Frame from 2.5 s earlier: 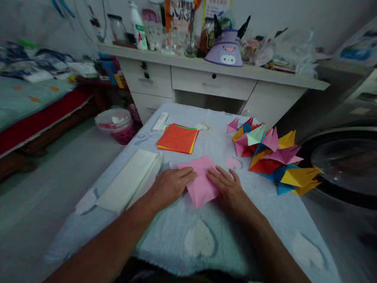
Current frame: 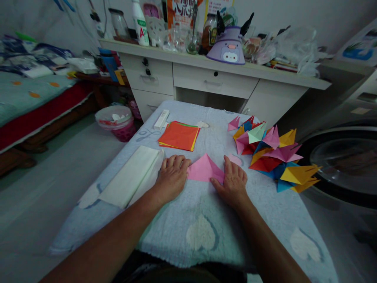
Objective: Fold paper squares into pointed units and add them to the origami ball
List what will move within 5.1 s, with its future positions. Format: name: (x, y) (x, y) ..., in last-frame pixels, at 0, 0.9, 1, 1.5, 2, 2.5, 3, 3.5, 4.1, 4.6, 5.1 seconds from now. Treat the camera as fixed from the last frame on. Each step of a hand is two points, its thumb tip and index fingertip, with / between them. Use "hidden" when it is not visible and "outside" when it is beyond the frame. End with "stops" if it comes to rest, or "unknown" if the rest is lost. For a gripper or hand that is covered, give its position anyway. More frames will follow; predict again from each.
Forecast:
pink paper square: (205, 170) (206, 170) (207, 170) (205, 184) (206, 180) (215, 168) (206, 178) (202, 181) (204, 181) (201, 178) (206, 180)
left hand: (186, 172)/(190, 165) (175, 170)/(184, 166) (176, 168)/(186, 165) (184, 191)/(196, 175) (192, 177)/(192, 180) (192, 171)/(191, 153) (191, 172)/(195, 159) (189, 173)/(194, 170) stops
right hand: (212, 177)/(225, 156) (233, 181)/(231, 161) (236, 180)/(230, 161) (216, 197)/(214, 174) (219, 192)/(215, 177) (230, 173)/(231, 177) (226, 173)/(232, 160) (213, 183)/(205, 179) (218, 181)/(215, 170) (207, 195)/(197, 188) (223, 179)/(225, 171)

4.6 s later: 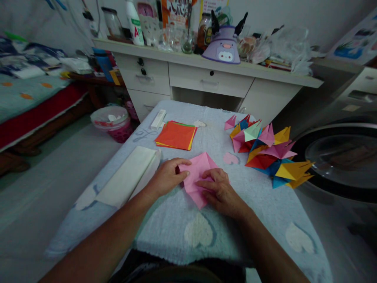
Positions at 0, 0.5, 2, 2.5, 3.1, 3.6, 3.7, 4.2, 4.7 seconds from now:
pink paper square: (199, 177) (203, 178) (204, 170) (203, 172) (203, 175) (200, 182) (200, 183) (199, 193) (195, 179)
left hand: (189, 172)/(192, 165) (188, 172)/(191, 166) (185, 168)/(190, 166) (189, 170)/(191, 165) (193, 172)/(193, 171) (196, 176)/(197, 177) (196, 176)/(196, 174) (201, 180)/(201, 181) (190, 165)/(189, 167)
right hand: (205, 193)/(194, 186) (221, 177)/(222, 169) (219, 173)/(214, 171) (222, 180)/(215, 177) (217, 179)/(209, 177) (215, 183)/(206, 178) (214, 182)/(206, 178) (208, 181)/(207, 172) (208, 183)/(206, 176)

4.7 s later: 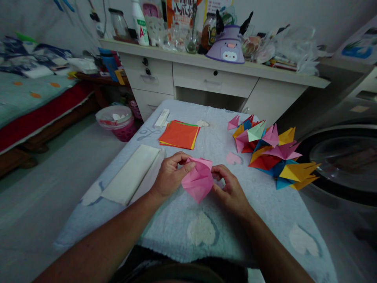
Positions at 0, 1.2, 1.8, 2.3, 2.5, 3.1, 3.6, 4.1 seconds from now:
pink paper square: (198, 178) (197, 173) (208, 179) (210, 173) (209, 175) (208, 184) (211, 184) (213, 183)
left hand: (194, 164)/(193, 166) (196, 164)/(193, 166) (204, 177)/(205, 177) (209, 183)/(204, 177) (206, 181)/(201, 181) (210, 186)/(200, 189) (212, 188)/(208, 190) (210, 181)/(205, 186)
right hand: (211, 183)/(209, 176) (207, 186)/(214, 167) (205, 184)/(205, 182) (211, 178)/(213, 180) (212, 177)/(213, 176) (209, 180)/(211, 181) (216, 174)/(219, 180) (220, 172)/(220, 178)

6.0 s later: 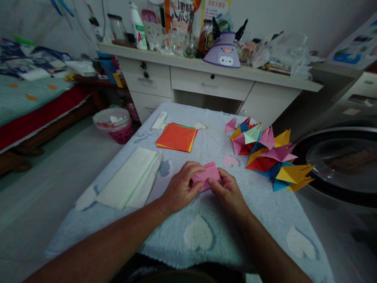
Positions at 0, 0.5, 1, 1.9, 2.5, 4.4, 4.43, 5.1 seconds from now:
pink paper square: (207, 176) (206, 175) (204, 174) (202, 172) (202, 173) (199, 166) stops
left hand: (199, 182)/(205, 170) (198, 181)/(205, 171) (198, 180)/(202, 167) stops
right hand: (208, 179)/(207, 177) (209, 179)/(215, 162) (212, 181)/(211, 166) (212, 180)/(213, 162) (210, 182)/(210, 164) (217, 177)/(217, 169) (217, 177)/(216, 169) (217, 178)/(214, 168)

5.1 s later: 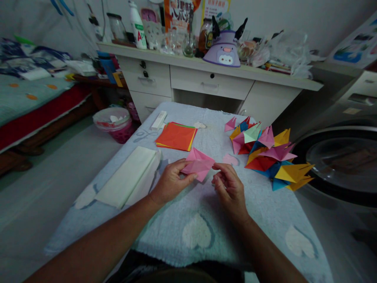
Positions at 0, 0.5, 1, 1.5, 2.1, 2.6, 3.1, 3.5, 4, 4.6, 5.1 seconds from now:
pink paper square: (199, 164) (199, 164) (199, 166) (201, 166) (200, 171) (203, 176) (204, 182) (203, 182) (202, 176) (202, 172) (200, 167)
left hand: (196, 174)/(199, 166) (195, 175)/(199, 164) (193, 176)/(202, 166) (198, 178)/(201, 170) (198, 178)/(195, 157) (204, 181)/(198, 159) (203, 187)/(198, 189) (199, 184)/(205, 172) (197, 178)/(200, 168) (196, 179)/(199, 174) (197, 175)/(200, 171)
right hand: (216, 177)/(213, 167) (216, 178)/(211, 165) (213, 181)/(208, 168) (211, 182)/(205, 174) (208, 180)/(218, 163) (206, 179)/(206, 182) (212, 176)/(212, 180) (212, 176)/(210, 175) (214, 179)/(210, 166) (212, 180)/(209, 179) (216, 175)/(218, 162)

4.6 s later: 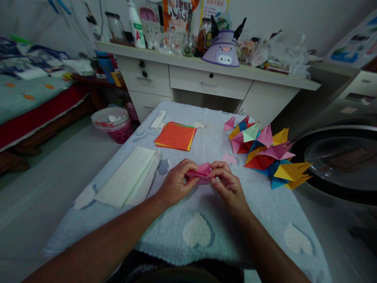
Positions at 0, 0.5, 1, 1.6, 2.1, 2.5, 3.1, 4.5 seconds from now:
pink paper square: (201, 171) (200, 167) (195, 163) (194, 163) (194, 162) (194, 163) (194, 164) (194, 168)
left hand: (196, 178)/(198, 173) (196, 174)/(200, 170) (194, 168)/(193, 167) (196, 170)/(194, 166) (197, 174)/(196, 171) (196, 174)/(196, 171) (195, 171)/(194, 166) (197, 175)/(197, 170)
right hand: (212, 179)/(209, 178) (215, 175)/(218, 161) (212, 178)/(211, 165) (211, 181)/(208, 164) (209, 184)/(207, 164) (206, 186)/(204, 164) (210, 186)/(210, 165) (208, 187)/(205, 168)

